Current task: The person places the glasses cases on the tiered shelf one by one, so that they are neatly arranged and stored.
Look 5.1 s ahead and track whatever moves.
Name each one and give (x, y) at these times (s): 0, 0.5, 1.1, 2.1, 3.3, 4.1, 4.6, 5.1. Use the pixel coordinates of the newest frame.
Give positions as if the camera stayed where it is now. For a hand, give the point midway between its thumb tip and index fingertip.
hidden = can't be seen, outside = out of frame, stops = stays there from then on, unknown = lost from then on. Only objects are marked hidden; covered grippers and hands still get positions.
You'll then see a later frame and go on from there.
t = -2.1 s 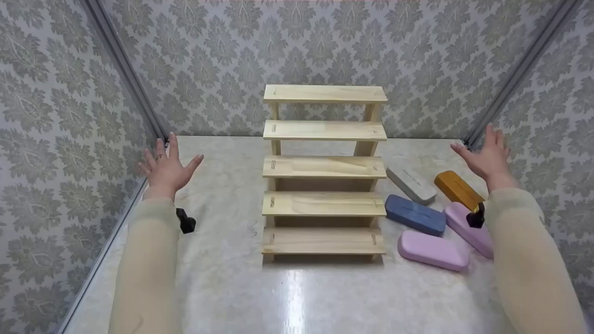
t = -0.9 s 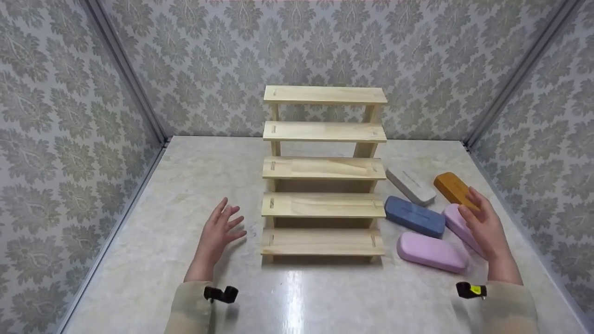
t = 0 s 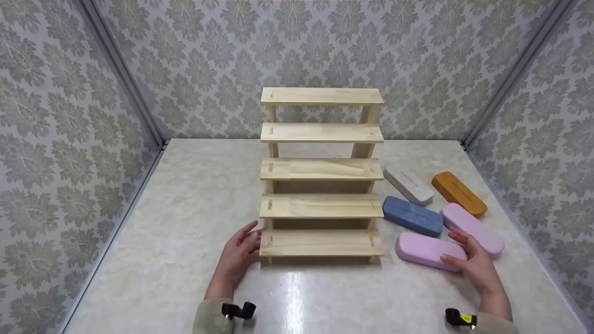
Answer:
pink glasses case: (431, 251) (431, 250) (432, 251) (434, 249) (430, 219) (421, 175) (405, 149) (386, 123)
left hand: (254, 225) (260, 232) stops
right hand: (439, 236) (439, 248) (441, 250) (447, 246) (446, 218) (438, 176) (423, 149) (404, 122)

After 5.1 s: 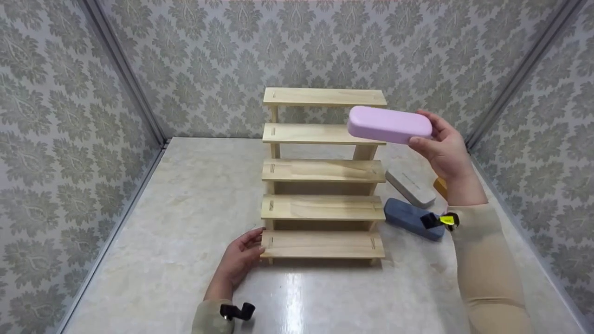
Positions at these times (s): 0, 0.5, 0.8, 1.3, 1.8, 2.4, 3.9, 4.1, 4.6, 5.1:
pink glasses case: (390, 125) (373, 102) (365, 93) (355, 85) (342, 88) (332, 89) stops
right hand: (407, 124) (390, 100) (382, 90) (369, 82) (356, 84) (349, 86) (351, 87) (354, 87) (363, 86) (374, 91)

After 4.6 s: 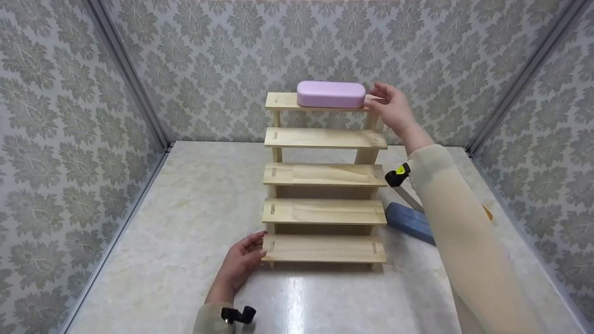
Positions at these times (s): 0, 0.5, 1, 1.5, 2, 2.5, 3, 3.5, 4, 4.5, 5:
right hand: (364, 91) (375, 96) (390, 110) (408, 140) (423, 166) (436, 190) (439, 209) (433, 217) (430, 222) (428, 231) (429, 232)

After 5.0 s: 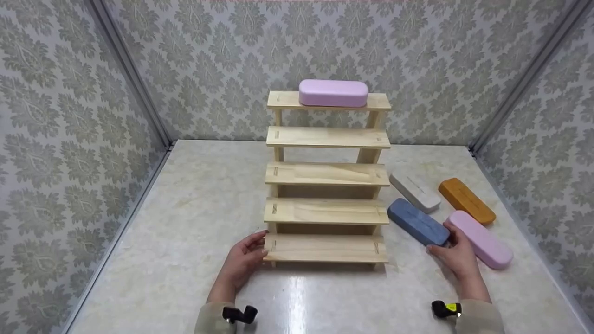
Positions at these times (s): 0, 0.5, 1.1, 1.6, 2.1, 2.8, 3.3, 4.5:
blue glasses case: (419, 224) (422, 222) (426, 222) (433, 216) (438, 206) (440, 186) (439, 165) (383, 128)
right hand: (432, 232) (434, 227) (439, 228) (447, 221) (454, 213) (458, 196) (459, 176) (404, 131)

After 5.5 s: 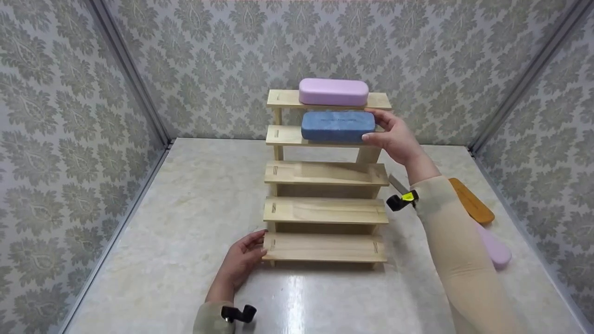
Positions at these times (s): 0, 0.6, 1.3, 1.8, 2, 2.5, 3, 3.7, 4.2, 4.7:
right hand: (357, 124) (353, 123) (352, 125) (353, 127) (353, 127) (360, 127) (375, 128) (398, 142) (422, 159) (448, 178)

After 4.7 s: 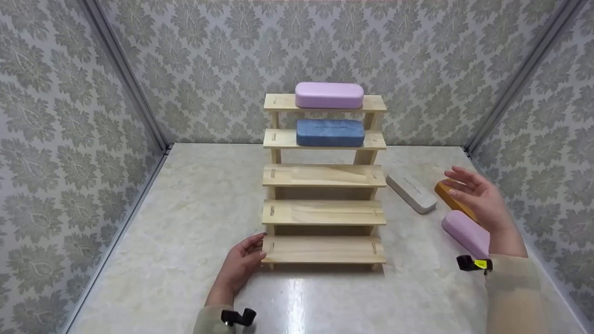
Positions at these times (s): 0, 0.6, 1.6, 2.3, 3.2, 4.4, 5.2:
pink glasses case: (470, 236) (470, 236) (470, 236) (475, 238) (477, 235) (481, 229) (480, 217)
right hand: (444, 178) (468, 200) (493, 224) (488, 239) (487, 239) (493, 232) (493, 224)

